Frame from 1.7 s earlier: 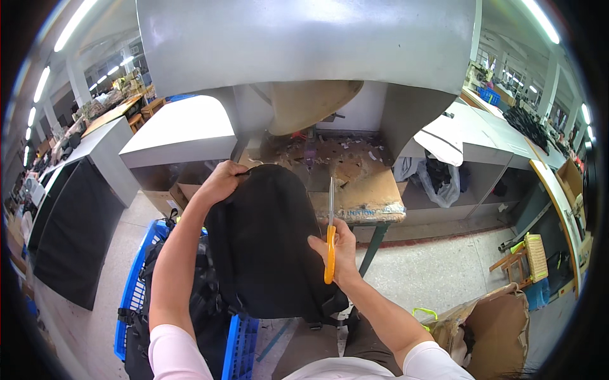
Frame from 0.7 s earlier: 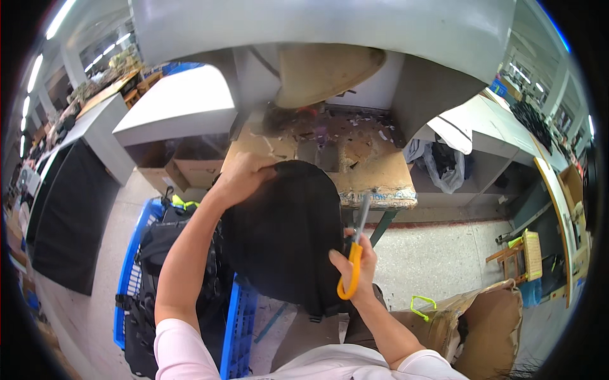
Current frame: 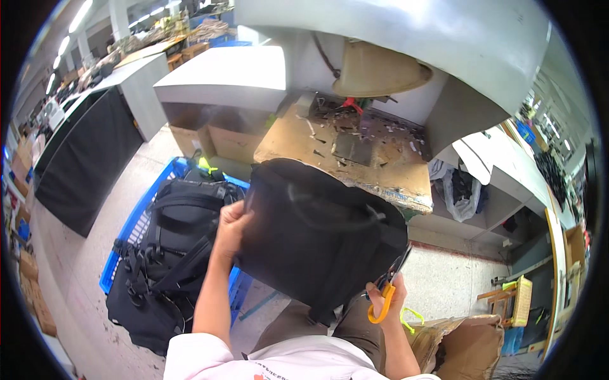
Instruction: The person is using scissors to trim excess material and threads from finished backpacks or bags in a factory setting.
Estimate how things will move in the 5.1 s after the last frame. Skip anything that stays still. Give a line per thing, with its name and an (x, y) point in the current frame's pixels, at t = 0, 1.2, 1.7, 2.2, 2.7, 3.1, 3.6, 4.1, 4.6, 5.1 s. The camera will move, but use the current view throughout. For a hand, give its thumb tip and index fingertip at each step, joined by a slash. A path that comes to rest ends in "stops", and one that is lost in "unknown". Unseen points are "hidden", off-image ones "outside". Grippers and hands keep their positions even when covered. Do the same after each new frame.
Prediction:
scissors with orange and blue handles: (391, 283) (415, 254) (411, 260) (408, 267) (389, 260) (400, 266) (401, 272) (391, 275) (387, 276) (377, 274)
black backpack panel with beige lining: (322, 237) (337, 279) (339, 283) (340, 289) (335, 295) (329, 289) (333, 292) (333, 294) stops
left hand: (256, 214)/(261, 207) (318, 252)/(325, 237) (321, 262)/(328, 252) (321, 269)/(330, 260) (320, 266)/(324, 246) (270, 249)/(272, 236) (269, 246)/(271, 238) (272, 249)/(274, 242) (273, 254)/(274, 247) (275, 258)/(277, 250)
right hand: (373, 286)/(383, 274) (408, 271)/(420, 249) (403, 280)/(415, 257) (404, 288)/(412, 263) (381, 279)/(378, 256) (390, 286)/(386, 265) (392, 306)/(397, 267) (387, 303)/(391, 271) (384, 305)/(389, 269) (375, 303)/(380, 270)

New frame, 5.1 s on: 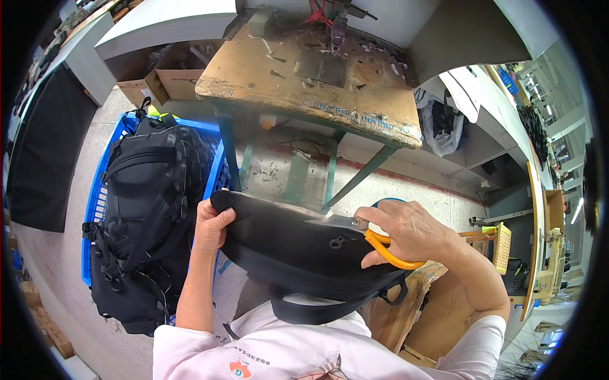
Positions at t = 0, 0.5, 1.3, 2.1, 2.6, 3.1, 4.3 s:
scissors with orange and blue handles: (362, 226) (351, 224) (334, 224) (310, 218) (333, 204) (392, 180) (341, 88)
black backpack panel with beige lining: (304, 253) (303, 255) (296, 257) (313, 266) (311, 262) (267, 193) (227, 84)
left hand: (234, 213)/(236, 201) (235, 217)/(237, 206) (238, 221)/(238, 208) (268, 234)/(273, 216) (262, 231)/(266, 213) (168, 141)/(172, 131) (166, 12)/(168, 12)
right hand: (362, 264)/(365, 219) (350, 261)/(353, 213) (331, 256)/(337, 220) (313, 264)/(307, 209) (332, 248)/(330, 198) (367, 203)/(369, 173) (316, 86)/(316, 80)

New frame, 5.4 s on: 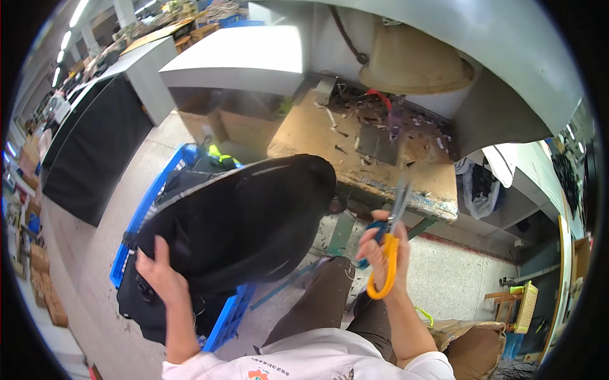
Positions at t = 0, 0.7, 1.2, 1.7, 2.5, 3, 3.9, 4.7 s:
scissors with orange and blue handles: (391, 233) (378, 284) (407, 286) (416, 275) (420, 202) (420, 192) (421, 199) (423, 211)
black backpack panel with beige lining: (238, 226) (340, 287) (348, 287) (317, 260) (333, 211) (336, 203) (338, 202) (340, 209)
left hand: (161, 234)/(159, 225) (340, 328)/(347, 313) (295, 225)/(287, 205) (245, 213)/(242, 194) (260, 134)/(257, 126) (265, 122)/(263, 115) (275, 120)/(271, 113) (282, 126)/(276, 119)
right hand: (365, 239)/(377, 214) (364, 309)/(371, 273) (393, 322)/(375, 283) (396, 307)/(398, 264) (406, 222)/(406, 201) (409, 210)/(407, 192) (409, 217)/(407, 200) (411, 228)/(409, 210)

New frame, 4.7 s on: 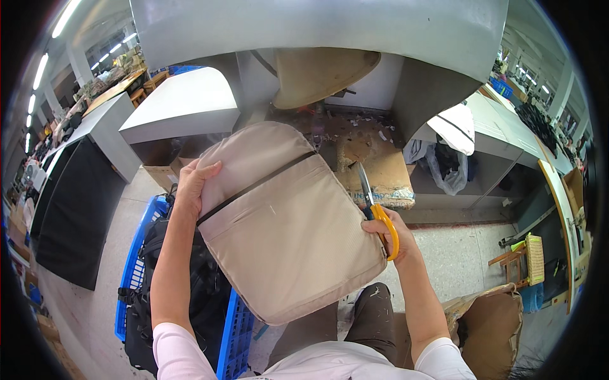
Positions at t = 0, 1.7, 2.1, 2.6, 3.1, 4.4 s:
scissors with orange and blue handles: (372, 205) (374, 259) (375, 260) (375, 262) (375, 265) (331, 282)
black backpack panel with beige lining: (288, 224) (283, 286) (287, 286) (291, 286) (293, 288) (212, 316)
left hand: (220, 163)/(216, 157) (217, 307)/(222, 302) (229, 305)/(229, 298) (235, 304)/(233, 297) (243, 309)/(242, 302) (162, 349)/(157, 338)
right hand: (362, 225)/(360, 208) (362, 281)/(366, 258) (363, 282)/(368, 259) (363, 282)/(369, 261) (365, 285)/(367, 264) (323, 304)/(323, 279)

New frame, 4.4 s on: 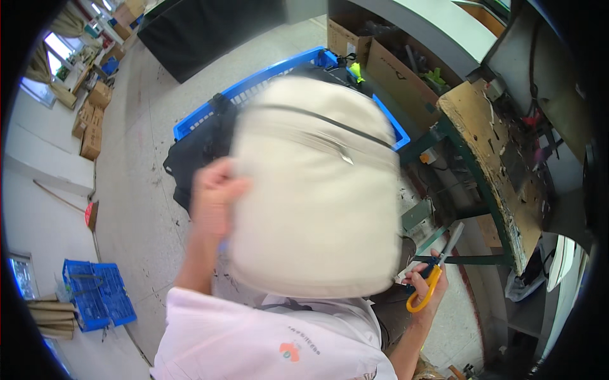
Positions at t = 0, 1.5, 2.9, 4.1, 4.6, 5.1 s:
scissors with orange and blue handles: (438, 264) outside outside outside (445, 351) (440, 372)
black backpack panel with beige lining: (314, 190) (335, 131) stops
black backpack panel with beige lining: hidden (380, 363) outside (445, 345) (423, 335) (418, 324)
left hand: (247, 186)/(251, 170) (305, 199)/(307, 199) (495, 317)/(485, 313) (480, 324)/(481, 323) (441, 328)/(450, 324) (441, 320)/(445, 318)
right hand: (416, 274)/(432, 254) (358, 376)/outside outside outside (430, 350)/(455, 343) (426, 372)/(449, 364)

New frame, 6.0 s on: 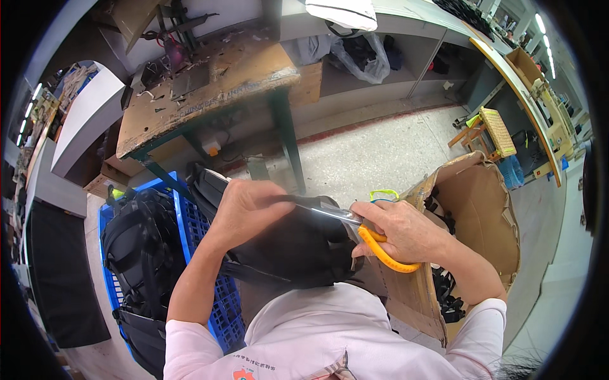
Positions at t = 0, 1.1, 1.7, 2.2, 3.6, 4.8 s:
scissors with orange and blue handles: (359, 224) (346, 223) (344, 228) (339, 225) (343, 201) (361, 237)
black backpack panel with beige lining: (281, 242) (277, 245) (275, 250) (276, 251) (275, 236) (270, 251)
left hand: (292, 207)/(285, 206) (288, 223)/(282, 214) (286, 229)/(274, 187) (290, 228)/(271, 171) (221, 203)/(215, 186) (189, 230)/(181, 217)
right hand: (352, 255)/(356, 215) (342, 253)/(350, 220) (340, 252)/(347, 222) (337, 251)/(342, 216) (333, 233)/(329, 202) (358, 275)/(358, 230)

